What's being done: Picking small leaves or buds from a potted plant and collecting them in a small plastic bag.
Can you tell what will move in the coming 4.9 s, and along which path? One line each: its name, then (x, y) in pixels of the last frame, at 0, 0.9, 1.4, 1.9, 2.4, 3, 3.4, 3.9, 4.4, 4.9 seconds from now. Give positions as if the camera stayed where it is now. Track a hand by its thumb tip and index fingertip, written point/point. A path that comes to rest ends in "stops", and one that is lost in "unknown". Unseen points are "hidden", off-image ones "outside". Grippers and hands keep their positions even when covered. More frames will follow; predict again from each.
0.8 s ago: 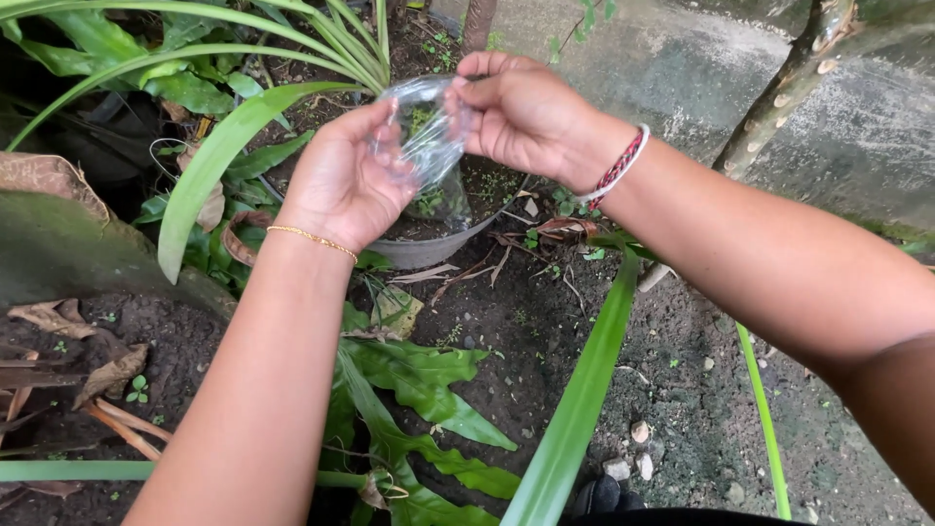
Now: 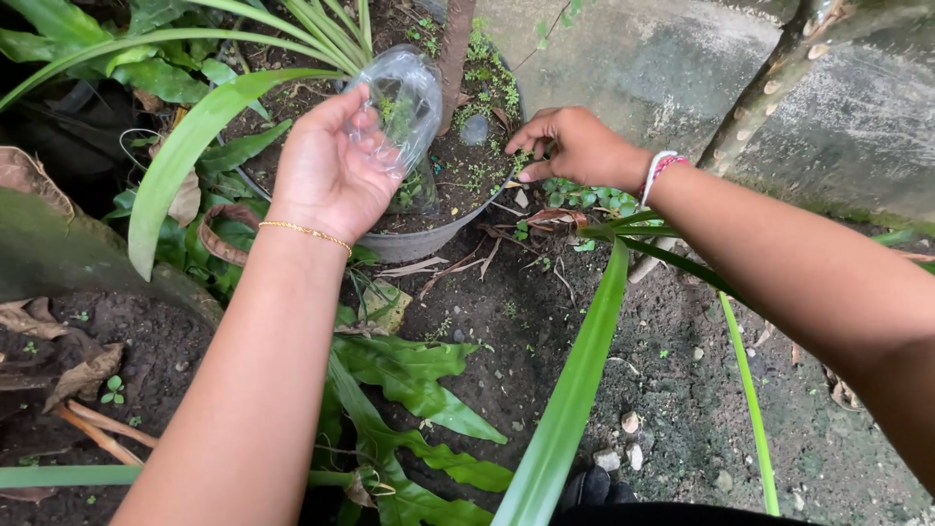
small clear plastic bag: (400, 120) (399, 122) (405, 124) (405, 133) (385, 129) stops
left hand: (367, 95)/(359, 94) (368, 93)/(362, 91) (380, 91)/(382, 82) (397, 93)/(399, 74) (359, 89)/(361, 77) (353, 93)/(348, 87) (355, 94)/(351, 85) (352, 92)/(347, 86) (353, 89)/(347, 86) (350, 85)/(356, 82)
right hand: (522, 183)/(506, 157) (519, 123)/(528, 129) (421, 75)/(428, 75) (442, 117)/(439, 106) (477, 113)/(476, 122) (470, 180)/(467, 172) (471, 171)/(465, 167) (476, 173)/(474, 173) (471, 148)/(475, 154) (391, 102)/(391, 92)

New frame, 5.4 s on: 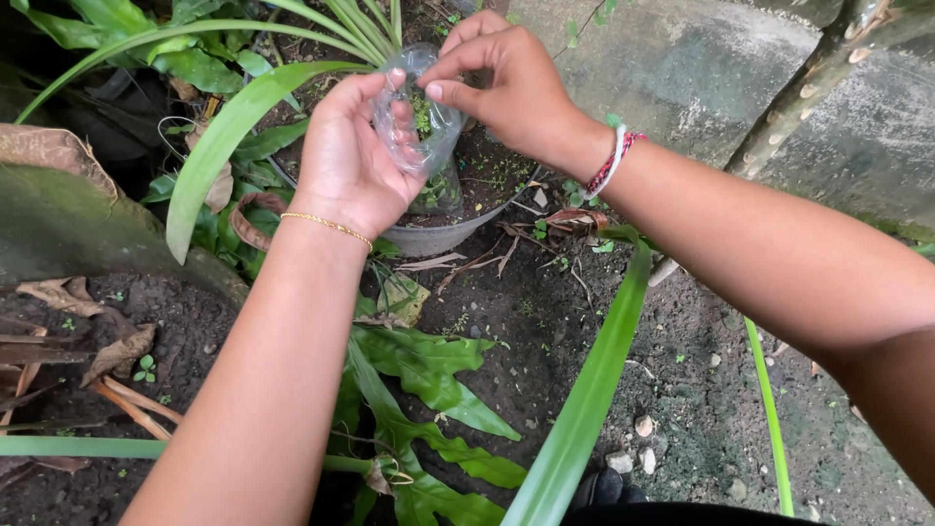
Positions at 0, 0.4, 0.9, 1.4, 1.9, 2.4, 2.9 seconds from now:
right hand: (424, 91)/(419, 77) (470, 88)/(476, 93) (481, 169)/(477, 157) (477, 173)/(476, 166) (482, 164)/(485, 174) (454, 58)/(458, 64) (422, 88)/(425, 73)

